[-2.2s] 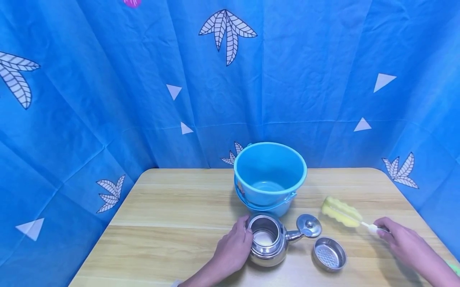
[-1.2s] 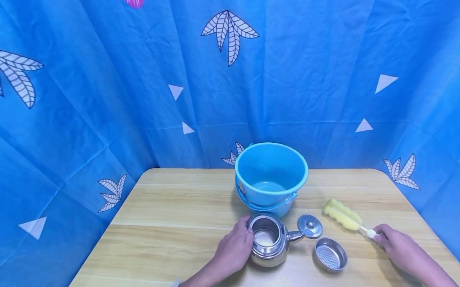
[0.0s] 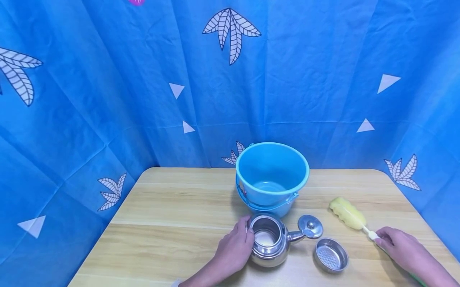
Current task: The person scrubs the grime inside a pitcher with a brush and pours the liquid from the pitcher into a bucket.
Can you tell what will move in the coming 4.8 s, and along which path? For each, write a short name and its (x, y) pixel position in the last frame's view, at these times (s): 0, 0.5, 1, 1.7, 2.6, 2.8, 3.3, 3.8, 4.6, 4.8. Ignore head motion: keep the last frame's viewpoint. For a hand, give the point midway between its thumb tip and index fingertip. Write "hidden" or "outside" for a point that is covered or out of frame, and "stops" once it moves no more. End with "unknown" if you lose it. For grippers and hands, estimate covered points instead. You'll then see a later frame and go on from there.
right hand: (374, 240) (374, 238) (367, 225) (346, 217) (317, 214) (311, 214) (295, 216) (282, 221) (274, 227) (274, 230)

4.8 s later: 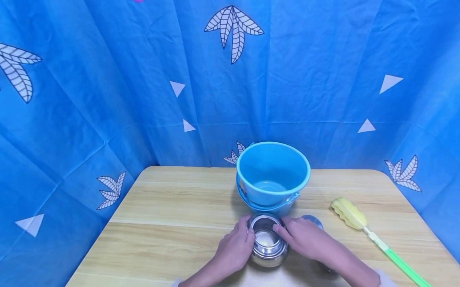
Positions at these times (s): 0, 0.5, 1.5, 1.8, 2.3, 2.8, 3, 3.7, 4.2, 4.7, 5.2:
stainless steel pitcher: (268, 241) (268, 241) (267, 240) (266, 242) (265, 246) (254, 246) (248, 245) (225, 227) (214, 199) (224, 168) (244, 152)
left hand: (249, 223) (249, 223) (249, 226) (249, 229) (246, 231) (236, 233) (229, 232) (204, 209) (194, 184) (203, 154) (225, 139)
right hand: (274, 230) (270, 228) (274, 230) (274, 234) (273, 236) (263, 236) (257, 235) (237, 217) (228, 192) (236, 160) (255, 144)

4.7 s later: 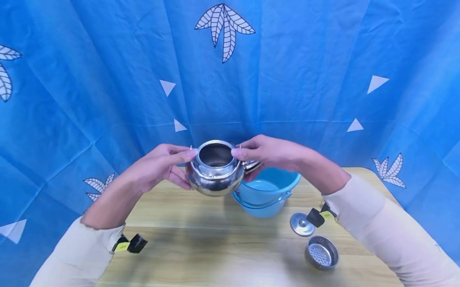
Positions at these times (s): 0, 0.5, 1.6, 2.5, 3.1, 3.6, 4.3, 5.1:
stainless steel pitcher: (216, 168) (236, 152) (261, 148) (264, 152) (267, 155) (266, 156) (268, 154) (265, 152)
left hand: (195, 154) (217, 139) (242, 142) (247, 146) (250, 151) (250, 153) stops
right hand: (228, 160) (247, 143) (271, 140) (276, 144) (278, 152) stops

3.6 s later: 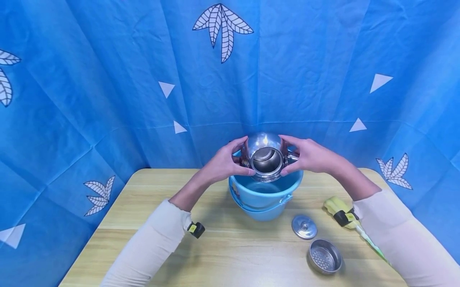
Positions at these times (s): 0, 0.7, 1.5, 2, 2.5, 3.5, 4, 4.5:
stainless steel pitcher: (265, 156) (266, 155) (264, 153) (263, 151) (261, 151) (257, 150) (255, 149) (254, 147)
left hand: (249, 153) (249, 156) (246, 155) (245, 156) (242, 157) (238, 158) stops

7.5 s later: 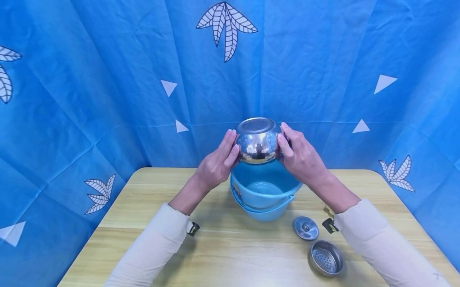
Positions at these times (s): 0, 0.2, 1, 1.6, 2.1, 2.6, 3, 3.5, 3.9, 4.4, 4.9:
stainless steel pitcher: (257, 141) (257, 140) (255, 144) (249, 145) (250, 149) (252, 154) (252, 160) (253, 165) (254, 172) (254, 181) (251, 194)
left hand: (237, 152) (237, 151) (236, 155) (233, 155) (233, 156) (233, 157) (234, 162) (234, 163) (233, 168) (232, 175) (228, 182)
right hand: (275, 141) (276, 140) (272, 146) (264, 147) (265, 149) (265, 153) (266, 157) (268, 162) (269, 167) (269, 176) (266, 186)

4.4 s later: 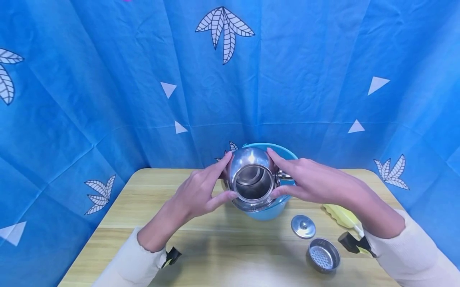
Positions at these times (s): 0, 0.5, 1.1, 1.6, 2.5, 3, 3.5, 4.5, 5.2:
stainless steel pitcher: (252, 179) (249, 191) (247, 209) (245, 221) (247, 237) (247, 241) stops
left hand: (230, 173) (227, 180) (225, 195) (223, 207) (228, 221) stops
right hand: (267, 174) (263, 184) (262, 200) (259, 212) (261, 227) (259, 231) (260, 233) (257, 236) (256, 238)

